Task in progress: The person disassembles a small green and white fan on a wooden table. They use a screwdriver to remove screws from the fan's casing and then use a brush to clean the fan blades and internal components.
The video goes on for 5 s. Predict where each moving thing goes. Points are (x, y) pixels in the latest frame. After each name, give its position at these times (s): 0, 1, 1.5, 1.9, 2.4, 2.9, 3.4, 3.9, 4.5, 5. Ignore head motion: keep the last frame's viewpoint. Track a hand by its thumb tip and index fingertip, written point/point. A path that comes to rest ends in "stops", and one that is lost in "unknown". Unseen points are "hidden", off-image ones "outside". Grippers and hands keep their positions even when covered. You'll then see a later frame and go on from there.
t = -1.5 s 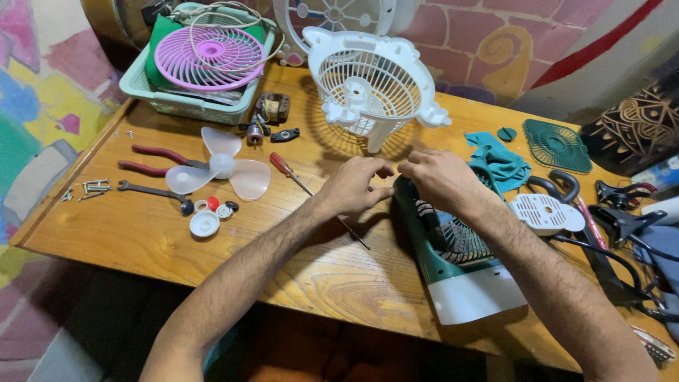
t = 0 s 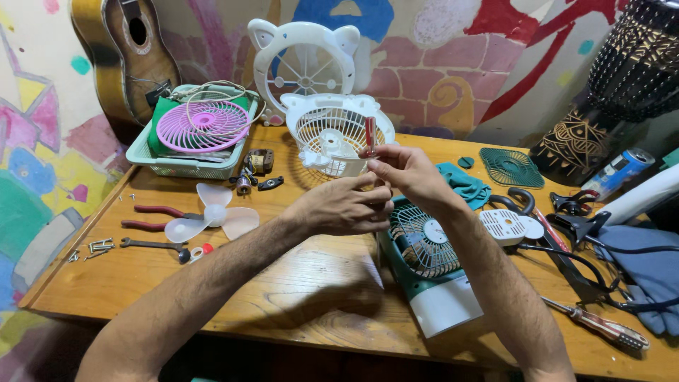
red-handled long screwdriver: (371, 154) (395, 143) (391, 142) (389, 141) (389, 141) (403, 148) (395, 149) (397, 144) (386, 150) (395, 149)
left hand: (373, 221)/(379, 219) (381, 198)/(383, 189) (379, 199)/(380, 193) (378, 198)/(383, 193) (379, 200)/(385, 195) (401, 178)/(394, 173) (390, 181)/(394, 174) (404, 164)/(399, 141) (395, 142)/(408, 140) (397, 169)/(411, 169)
right hand: (374, 164)/(364, 158) (394, 142)/(391, 130) (390, 138)/(386, 132) (379, 138)/(387, 137) (400, 118)/(394, 94) (398, 117)/(420, 117) (397, 127)/(386, 104) (381, 115)/(407, 123) (393, 122)/(386, 110) (390, 122)/(401, 117)

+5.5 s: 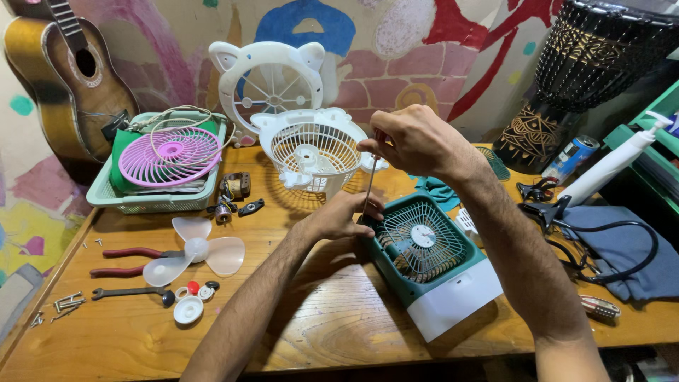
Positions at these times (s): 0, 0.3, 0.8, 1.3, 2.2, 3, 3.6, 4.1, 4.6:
right hand: (360, 148)/(387, 142) (361, 150)/(354, 129) (364, 149)/(372, 146) (355, 153)/(355, 132) (370, 151)/(398, 147) (362, 153)/(371, 145) (369, 134)/(351, 121) (361, 150)/(364, 137) (355, 141)/(373, 132)

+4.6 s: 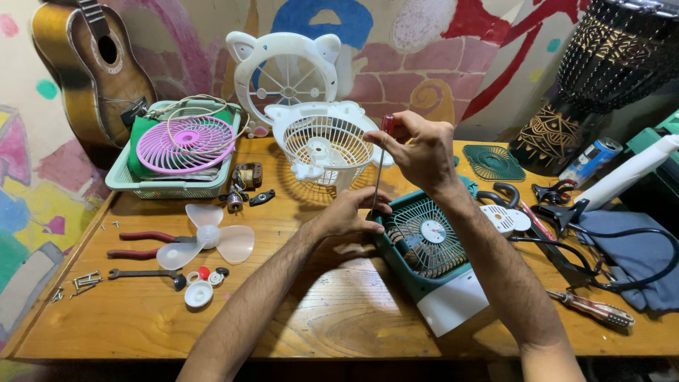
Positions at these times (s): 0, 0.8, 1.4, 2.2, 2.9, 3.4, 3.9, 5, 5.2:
red-handled long screwdriver: (382, 159) (445, 198) (477, 218) (467, 237) (507, 266) (472, 239) (469, 240) (469, 254) (469, 257)
small green and white fan: (437, 257) (434, 256) (426, 251) (384, 241) (380, 238) (378, 241) (377, 243) (429, 207) (429, 207)
left hand: (382, 232)/(389, 200) (394, 256)/(361, 232) (395, 254)/(366, 235) (370, 202)/(378, 210) (402, 203)/(395, 187) (453, 230)/(452, 211) (453, 229)/(453, 213) (380, 225)/(377, 217) (315, 216)/(310, 206)
right hand: (366, 136)/(384, 128) (490, 129)/(490, 136) (473, 228)/(483, 234) (449, 247)/(463, 260) (480, 224)/(485, 224) (471, 242)/(476, 236) (464, 247)/(477, 237) (418, 235)/(427, 227) (340, 240)/(343, 226)

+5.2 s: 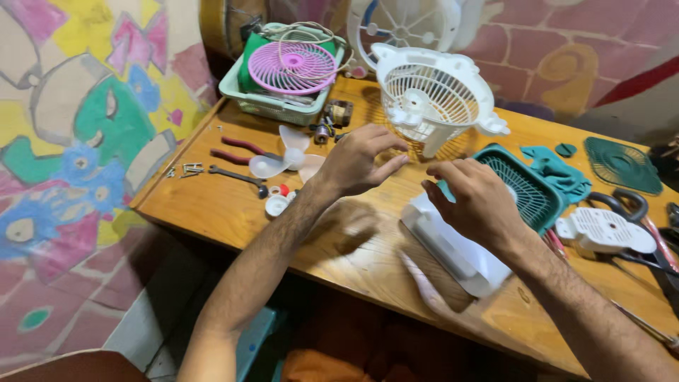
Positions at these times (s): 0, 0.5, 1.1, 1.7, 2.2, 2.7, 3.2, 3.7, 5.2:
tiny silver screw: hidden hidden hidden hidden hidden hidden hidden (229, 115) (540, 171)
left hand: (405, 160)/(401, 149) (244, 114)/(245, 108) (205, 124)/(208, 116) (199, 131)/(204, 114) (199, 129)/(202, 113) (207, 124)/(201, 114) (209, 118)/(202, 111) (225, 123)/(224, 118) (535, 172)/(529, 171)
right hand: (424, 189)/(432, 176) (284, 157)/(281, 146) (231, 130)/(220, 122) (229, 124)/(226, 121) (215, 123)/(219, 114) (217, 124)/(220, 111) (218, 112)/(217, 108) (236, 118)/(234, 114) (537, 177)/(536, 167)

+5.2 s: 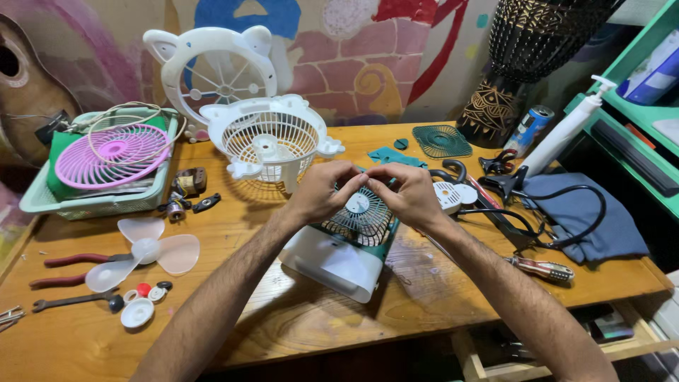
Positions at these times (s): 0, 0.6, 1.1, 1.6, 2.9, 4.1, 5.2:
red-handled long screwdriver: (437, 246) (437, 246) (437, 246) (437, 246) (416, 222) (453, 112) (434, 120)
small green and white fan: (345, 236) (356, 227) (354, 228) (353, 226) (353, 222) (357, 222) (365, 222)
left hand: (364, 180)/(362, 179) (399, 197)/(399, 180) (404, 197)/(401, 181) (403, 197)/(401, 179) (403, 197)/(401, 179) (425, 176)/(426, 172) (414, 178)/(414, 175)
right hand: (369, 182)/(367, 174) (421, 181)/(420, 175) (421, 192)/(415, 183) (412, 193)/(412, 183) (418, 228)/(430, 223) (458, 94)/(463, 78) (435, 112)/(441, 94)

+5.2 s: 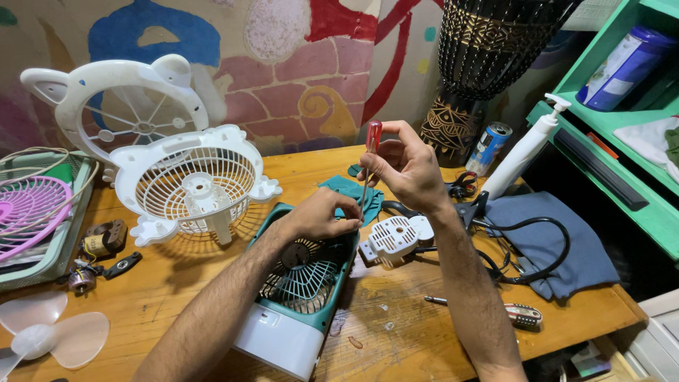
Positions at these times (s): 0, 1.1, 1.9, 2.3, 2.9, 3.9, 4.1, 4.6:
red-handled long screwdriver: (369, 164) (364, 177) (369, 173) (373, 175) (364, 176) (370, 181) (367, 181) (360, 180)
left hand: (357, 225)/(358, 221) (359, 231)/(358, 225) (365, 214)/(363, 209) (363, 217)/(365, 212) (367, 212)/(370, 208) (365, 221)/(370, 219) stops
right hand: (365, 159)/(371, 135) (359, 172)/(370, 127) (359, 147)/(384, 137) (376, 158)/(369, 142) (350, 142)/(364, 137) (381, 156)/(353, 128) (381, 155)/(359, 147) (347, 146)/(345, 127)

